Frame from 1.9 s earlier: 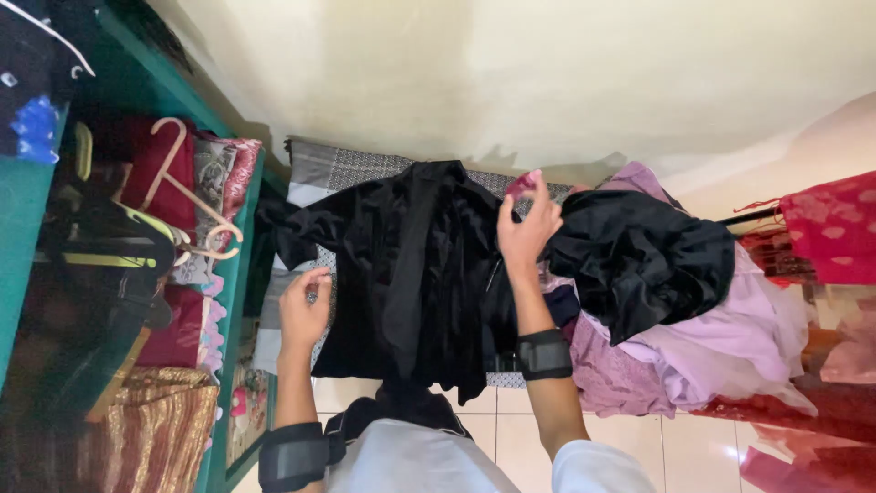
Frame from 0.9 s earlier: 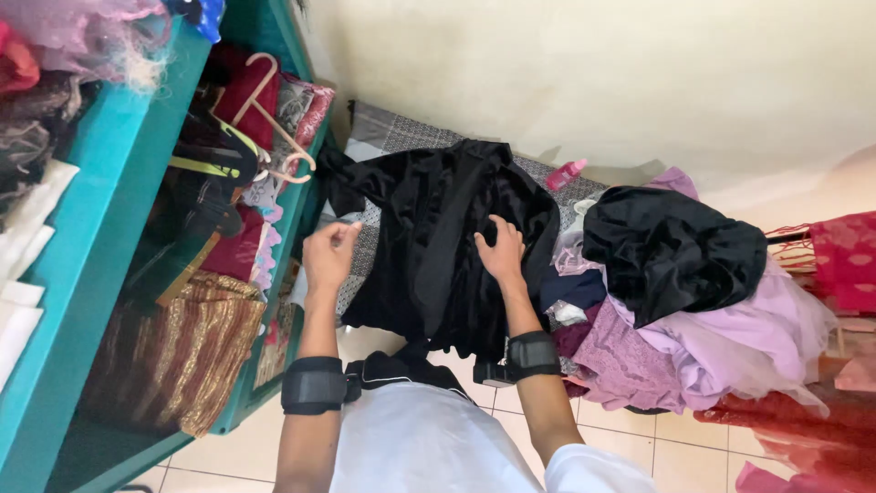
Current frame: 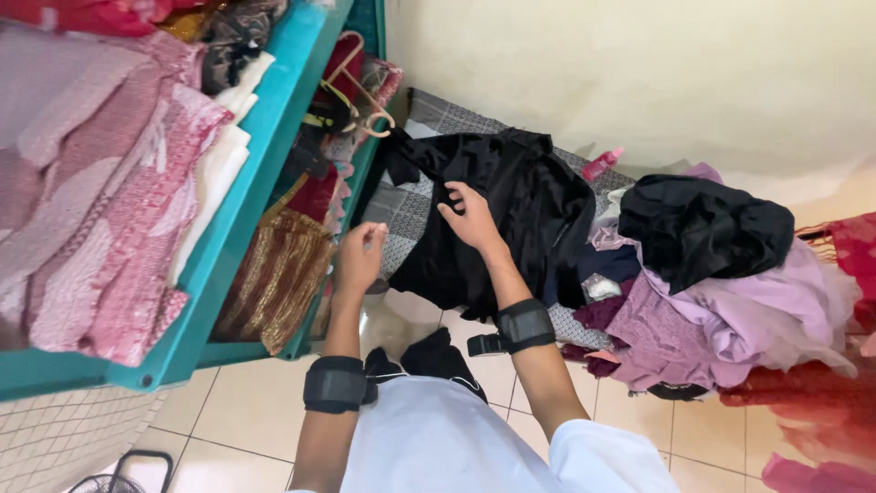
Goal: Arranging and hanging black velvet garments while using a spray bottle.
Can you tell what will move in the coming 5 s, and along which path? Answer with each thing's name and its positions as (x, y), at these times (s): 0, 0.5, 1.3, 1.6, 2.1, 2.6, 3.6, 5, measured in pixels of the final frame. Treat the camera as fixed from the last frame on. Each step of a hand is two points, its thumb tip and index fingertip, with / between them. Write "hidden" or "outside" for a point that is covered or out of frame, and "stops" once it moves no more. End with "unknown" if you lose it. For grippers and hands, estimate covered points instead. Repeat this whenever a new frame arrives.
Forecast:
peach plastic hanger: (349, 85) (349, 85) (337, 89) (357, 95) (440, 94) (517, 123) (609, 128) (528, 147)
left hand: (383, 227)/(383, 229) (357, 223)/(355, 211) (372, 188)/(356, 179) (375, 187)/(357, 179) (414, 147)/(382, 142) (426, 124)/(434, 127) (492, 164)/(484, 147) (503, 134)/(501, 128)
right hand: (440, 207)/(449, 184) (378, 194)/(383, 181) (372, 122)/(363, 125) (402, 114)/(392, 117) (532, 104)/(518, 107) (603, 143)/(589, 144) (651, 145)/(652, 135) (551, 159)/(550, 152)

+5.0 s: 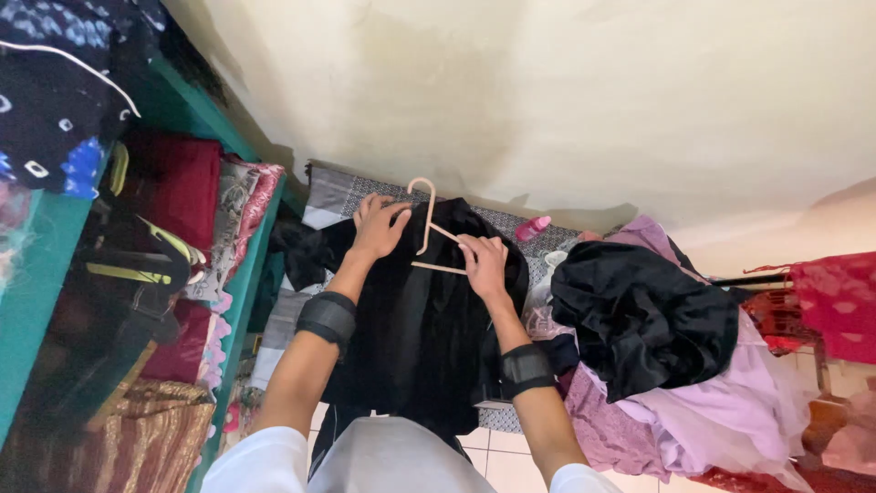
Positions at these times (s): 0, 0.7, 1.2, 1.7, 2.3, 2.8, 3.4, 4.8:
black velvet jacket: (415, 308) (413, 316) (402, 318) (413, 325) (414, 345) (404, 346) (407, 344) (385, 350)
peach plastic hanger: (427, 240) (427, 224) (411, 226) (418, 228) (427, 237) (429, 233) (430, 246) (423, 249)
left hand: (407, 216)/(407, 206) (387, 229)/(385, 220) (371, 229)/(372, 217) (377, 230)/(379, 218) (385, 234)/(388, 225) (395, 231)/(399, 220) (400, 241)/(406, 232) (368, 250)/(371, 240)
right hand: (461, 246)/(459, 237) (488, 253)/(495, 248) (450, 270)/(457, 264) (511, 256)/(515, 260) (500, 246)/(507, 244) (417, 303)/(420, 297) (415, 321)/(417, 315) (442, 251)/(445, 240)

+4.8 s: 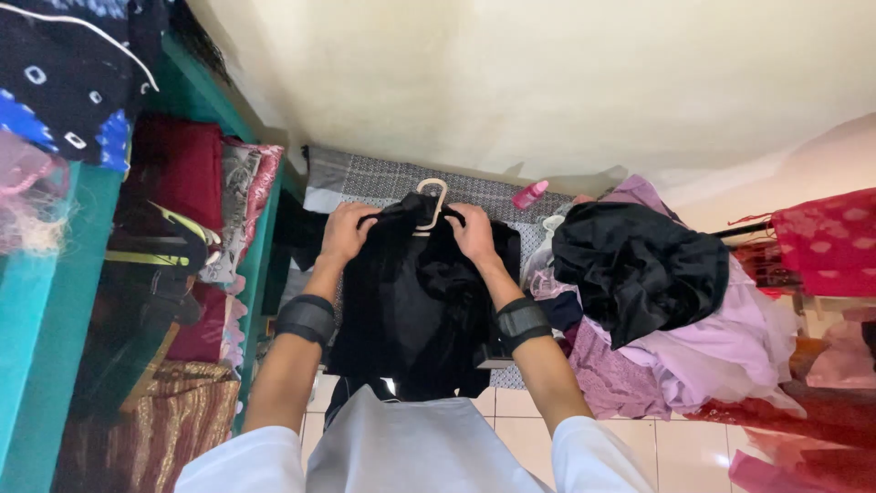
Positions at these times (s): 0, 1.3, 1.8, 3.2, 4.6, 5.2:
black velvet jacket: (415, 294) (445, 301) (441, 316) outside outside (779, 491)
peach plastic hanger: (428, 216) (451, 204) (459, 215) outside outside outside
left hand: (375, 221)/(377, 211) (430, 196)/(421, 183) (432, 208)/(420, 190) outside outside outside
right hand: (446, 217)/(448, 207) (495, 205)/(506, 192) (510, 217)/(520, 204) outside outside outside

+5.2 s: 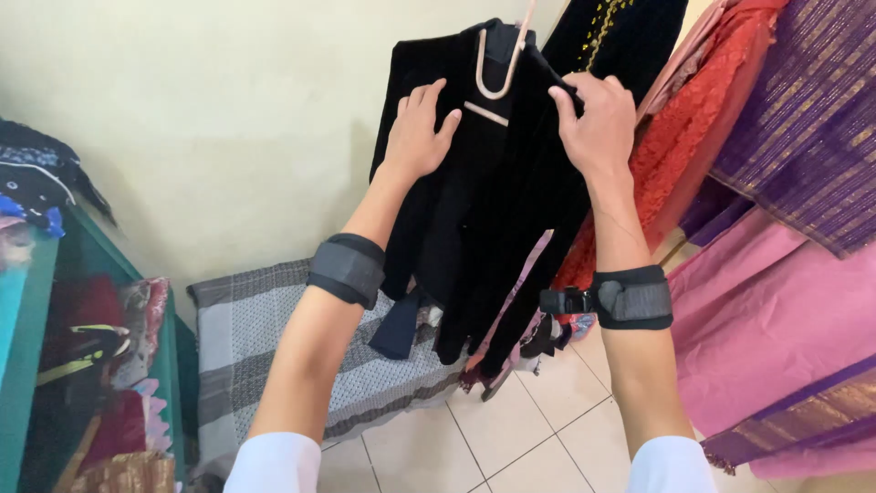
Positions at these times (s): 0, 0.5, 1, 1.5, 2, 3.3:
black velvet jacket: (472, 199) (565, 140) (583, 131) (574, 120) (584, 107) (618, 49)
peach plastic hanger: (494, 79) (594, 38) (611, 13) outside outside outside
left hand: (456, 114)/(440, 79) (535, 42)/(521, 22) (560, 19)/outside (575, 13)/outside outside outside

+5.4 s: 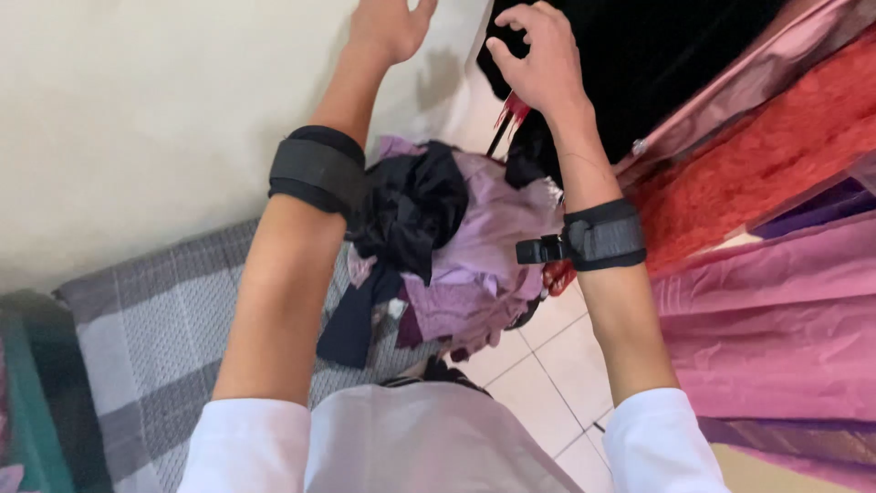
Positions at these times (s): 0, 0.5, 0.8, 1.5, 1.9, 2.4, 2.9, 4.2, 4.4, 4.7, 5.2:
black velvet garment with white tag: (408, 205) (386, 166) (338, 196) (93, 267) (190, 241) (199, 241) (214, 235) (177, 249) (193, 246) (207, 247) (182, 235)
left hand: outside (306, 205)/(287, 186) (263, 260)/(245, 244) (79, 315)/(55, 304) (131, 315)/(114, 306) (159, 327)/(147, 320) (183, 281)/(169, 273) (159, 228)/(158, 184) (187, 222)/(185, 203) (183, 195)/(171, 185) (120, 165)/(103, 169)
right hand: (492, 47)/(505, 25) (419, 177)/(418, 153) (357, 171)/(346, 144) (109, 178)/(102, 164) (247, 255)/(259, 222) (248, 267)/(247, 254) (274, 184)/(279, 172) (212, 239)/(194, 239) (235, 210)/(220, 204) (275, 229)/(266, 204) (235, 257)/(235, 243)

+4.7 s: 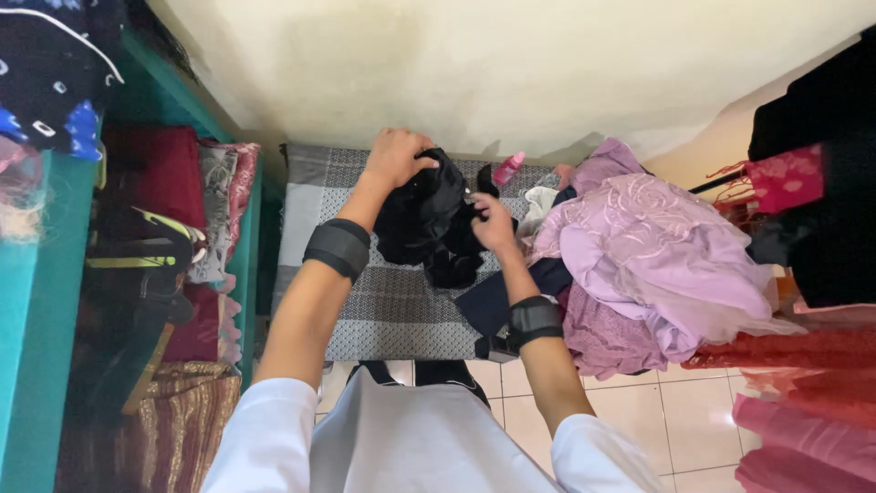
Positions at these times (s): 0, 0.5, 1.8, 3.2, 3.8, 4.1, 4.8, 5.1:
black velvet garment with white tag: (431, 216) (425, 200) (476, 385) (412, 270) (410, 274) (409, 282) (409, 364) (402, 422)
left hand: (437, 163)/(430, 148) (427, 126)/(409, 120) (367, 370)/(331, 367) (353, 227)/(350, 222) (360, 219)/(353, 212) (324, 196)/(320, 190) (317, 339)/(315, 329) (293, 416)/(288, 408)
right hand: (471, 217)/(475, 192) (425, 223)/(431, 211) (633, 316)/(624, 305) (475, 212)/(484, 198) (464, 201)/(471, 198) (502, 195)/(508, 190) (510, 328)/(515, 311) (535, 359)/(535, 346)

